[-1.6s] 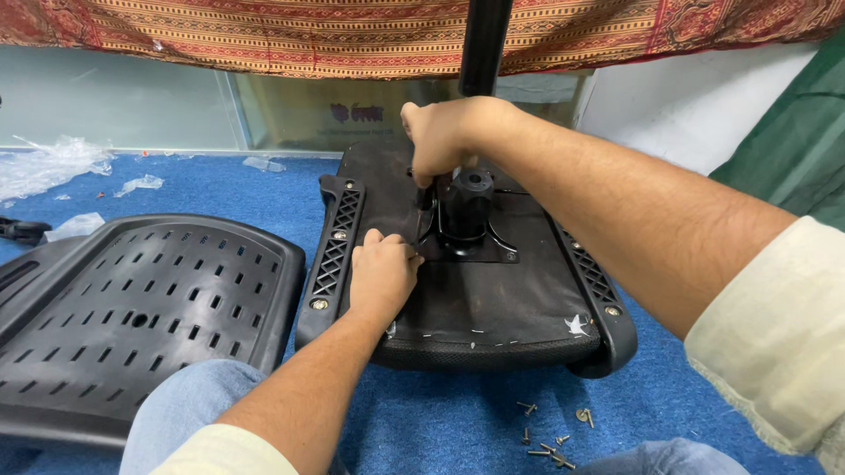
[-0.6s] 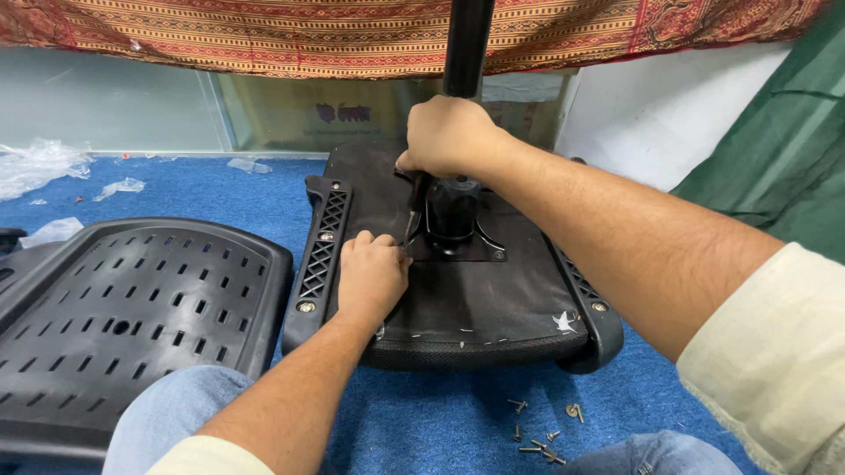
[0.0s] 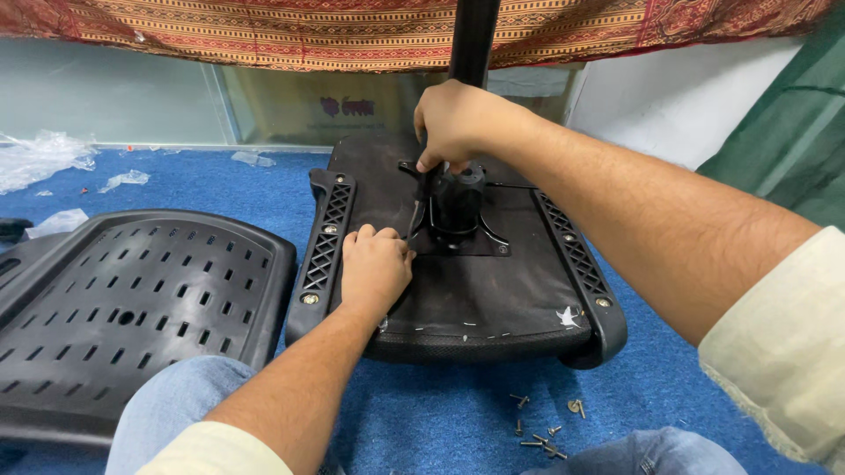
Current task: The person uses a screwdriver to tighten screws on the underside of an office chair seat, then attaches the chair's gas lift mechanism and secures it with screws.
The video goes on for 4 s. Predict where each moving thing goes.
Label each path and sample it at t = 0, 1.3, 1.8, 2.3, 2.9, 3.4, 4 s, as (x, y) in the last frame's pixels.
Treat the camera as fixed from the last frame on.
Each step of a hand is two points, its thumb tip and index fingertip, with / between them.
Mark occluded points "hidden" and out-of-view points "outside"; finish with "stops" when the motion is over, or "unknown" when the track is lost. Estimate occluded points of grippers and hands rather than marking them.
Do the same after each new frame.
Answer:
right hand: (427, 173)/(438, 148) (437, 185)/(431, 150) (441, 181)/(454, 156) (405, 162)/(438, 149) (424, 175)/(420, 160) (429, 182)/(426, 153) (424, 181)/(422, 131)

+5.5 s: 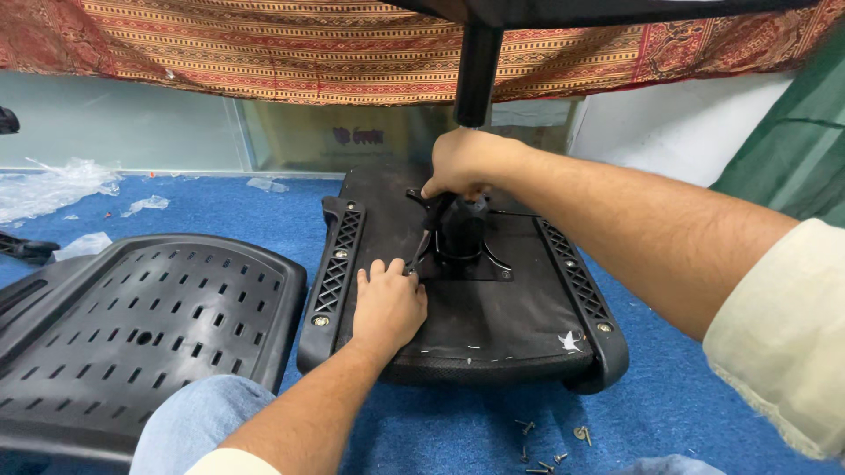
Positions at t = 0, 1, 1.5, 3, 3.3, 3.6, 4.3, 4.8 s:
right hand: (429, 195)/(460, 194) (431, 190)/(432, 180) (434, 191)/(434, 182) (437, 203)/(420, 186) (435, 201)/(421, 185) (429, 205)/(418, 188) (432, 215)/(427, 194) (427, 214)/(430, 190)

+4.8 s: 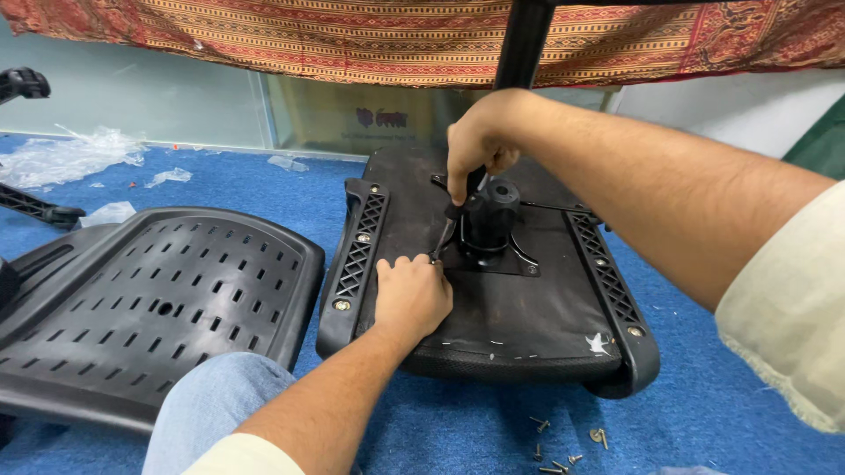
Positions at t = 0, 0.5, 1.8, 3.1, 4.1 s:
right hand: (457, 200)/(460, 174) (447, 184)/(477, 179) (463, 191)/(451, 164) (454, 199)/(467, 179) (470, 198)/(459, 175)

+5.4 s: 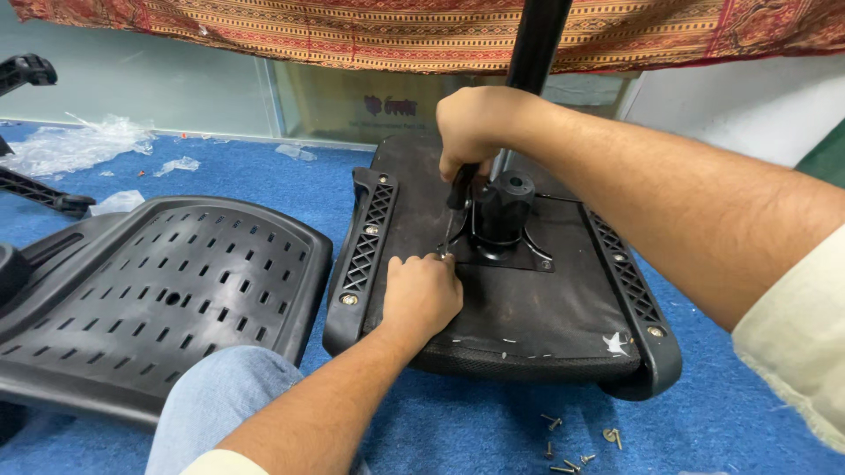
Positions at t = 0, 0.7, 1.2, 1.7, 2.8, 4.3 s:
right hand: (457, 178)/(471, 164) (455, 175)/(484, 167) (491, 183)/(478, 157) (478, 183)/(502, 172) (498, 182)/(477, 163) (469, 190)/(476, 163)

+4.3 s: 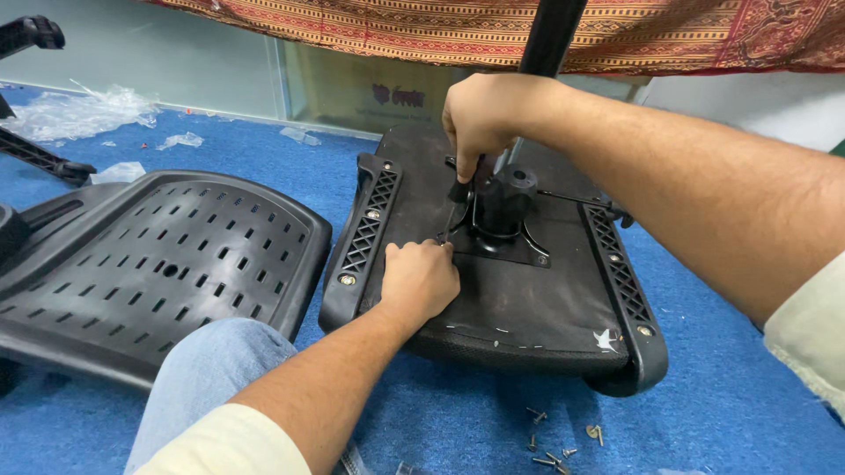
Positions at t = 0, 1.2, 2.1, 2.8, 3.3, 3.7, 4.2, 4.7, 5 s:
black-handled screwdriver: (459, 190) (471, 188) (468, 187) (465, 191) (466, 188) (478, 191) (467, 187) (470, 182) (474, 184)
right hand: (470, 182)/(478, 156) (475, 163)/(507, 166) (470, 172)/(482, 157) (461, 175)/(498, 169) (481, 173)/(487, 151) (484, 168)/(520, 164) (470, 162)/(494, 150) (495, 180)/(481, 157) (507, 176)/(477, 155)

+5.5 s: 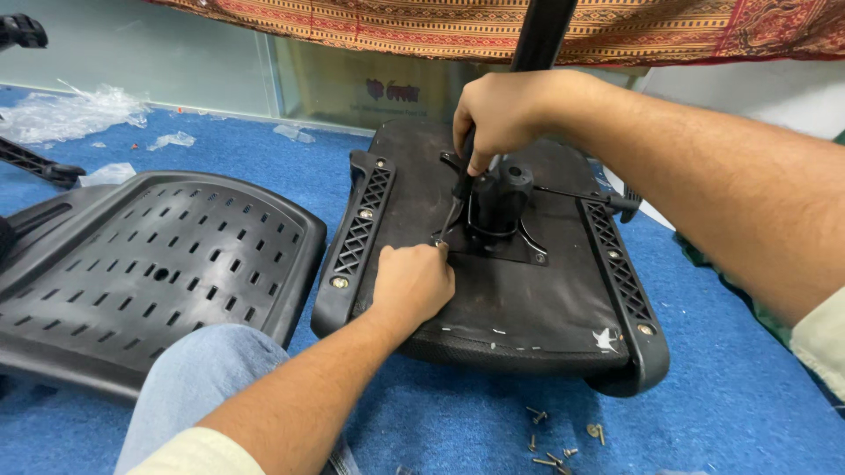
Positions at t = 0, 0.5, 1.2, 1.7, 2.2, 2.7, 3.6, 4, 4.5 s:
black-handled screwdriver: (463, 185) (460, 198) (464, 193) (462, 184) (466, 187) (463, 186) (468, 179) (464, 180) (445, 183)
right hand: (477, 176)/(468, 155) (470, 188)/(480, 157) (474, 179)/(493, 151) (455, 159)/(486, 158) (474, 170)/(482, 151) (479, 161)/(494, 149) (495, 170)/(474, 149) (477, 169)/(467, 147) (446, 167)/(443, 152)

